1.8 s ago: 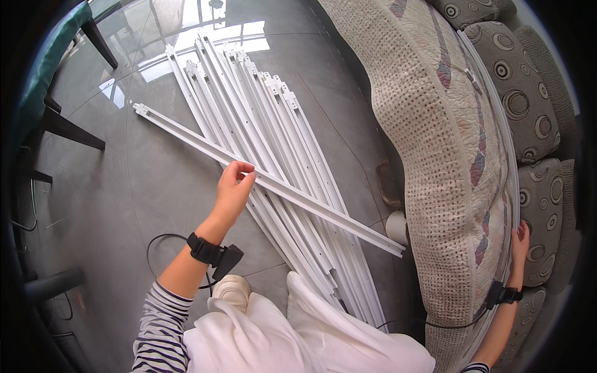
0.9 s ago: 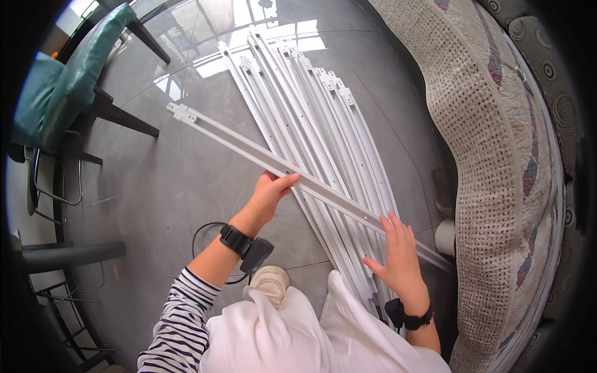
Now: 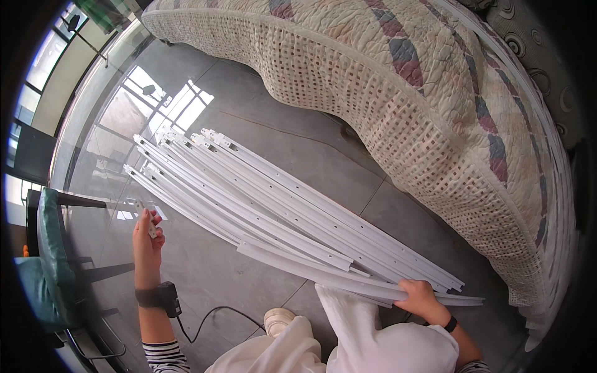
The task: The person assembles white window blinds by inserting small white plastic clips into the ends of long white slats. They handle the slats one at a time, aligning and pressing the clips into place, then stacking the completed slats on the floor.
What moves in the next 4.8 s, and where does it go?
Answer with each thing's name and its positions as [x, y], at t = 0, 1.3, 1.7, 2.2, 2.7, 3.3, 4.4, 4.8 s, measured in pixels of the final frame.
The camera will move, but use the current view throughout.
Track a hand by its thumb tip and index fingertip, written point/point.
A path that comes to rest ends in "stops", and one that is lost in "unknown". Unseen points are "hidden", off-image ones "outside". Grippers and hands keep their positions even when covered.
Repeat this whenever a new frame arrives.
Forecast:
long white channel slat: [359, 284] [300, 269] [291, 255] [262, 242] [237, 246] [226, 246] [216, 245] [258, 254]
thin copper strip: hidden hidden hidden hidden [402, 247] hidden [371, 282] [403, 284]
left hand: [144, 213]/[152, 214] [179, 225]/[184, 219] [213, 236]/[223, 230] [189, 236]/[197, 230] [175, 235]/[181, 232] [181, 223]/[187, 221] [172, 217]/[179, 216] [217, 240]/[226, 235]
right hand: [391, 300]/[399, 289] [335, 285]/[339, 268] [320, 268]/[319, 250] [405, 253]/[412, 238] [440, 255]/[443, 252] [414, 291]/[408, 271] [396, 295]/[397, 286] [339, 278]/[339, 275]

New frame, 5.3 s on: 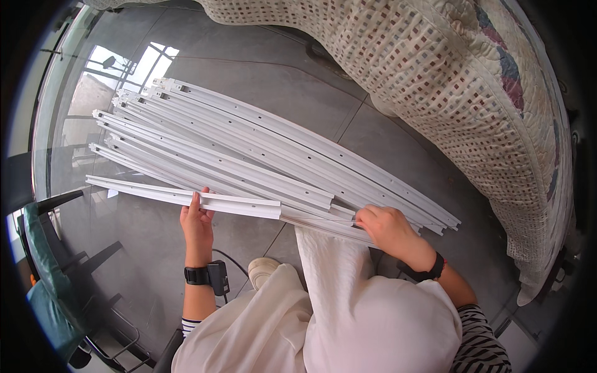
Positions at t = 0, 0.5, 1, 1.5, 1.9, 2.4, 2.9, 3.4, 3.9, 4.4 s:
long white channel slat: [187, 198] [179, 188] [186, 197] [190, 198] [191, 198] [192, 197] [193, 200] [195, 203] [195, 206] [195, 209]
thin copper strip: [331, 220] [361, 213] [286, 179] [297, 179] [297, 197] [290, 205] [294, 208] [295, 214] [295, 220] [292, 224]
left hand: [194, 193]/[197, 189] [182, 181]/[187, 178] [178, 187]/[185, 183] [170, 193]/[182, 184] [163, 195]/[175, 181] [158, 193]/[171, 183] [166, 192]/[179, 188] [180, 194]/[191, 193] [181, 196]/[192, 197] [184, 201]/[193, 199]
right hand: [361, 222]/[365, 222] [386, 220]/[380, 209] [313, 198]/[302, 182] [316, 193]/[299, 184] [307, 201]/[300, 197] [309, 211]/[300, 206] [313, 210]/[308, 208] [307, 217]/[309, 217] [305, 222]/[308, 222] [303, 226]/[306, 227]

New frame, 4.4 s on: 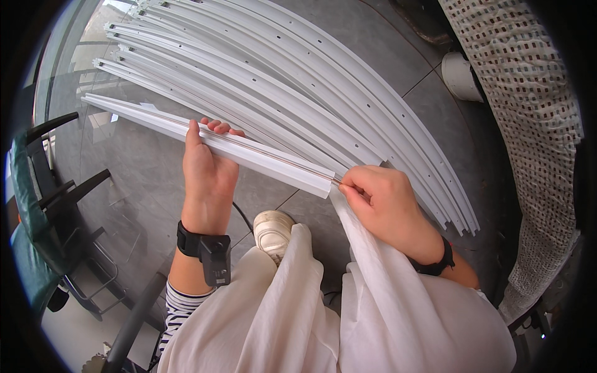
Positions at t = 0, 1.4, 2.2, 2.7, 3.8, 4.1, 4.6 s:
thin copper strip: [336, 181] [331, 182] [335, 176] [327, 171] [331, 167] stops
left hand: [193, 124]/[206, 122] [202, 132]/[205, 131] [185, 116]/[195, 118] [153, 116]/[175, 110] [155, 110]/[169, 107] [162, 114]/[176, 110] [189, 117]/[196, 115]
right hand: [349, 186]/[352, 189] [343, 186]/[344, 186] [352, 183]/[351, 180] [346, 176]/[343, 173] [339, 175]/[325, 175] [340, 178]/[329, 188] [338, 178]/[335, 192]

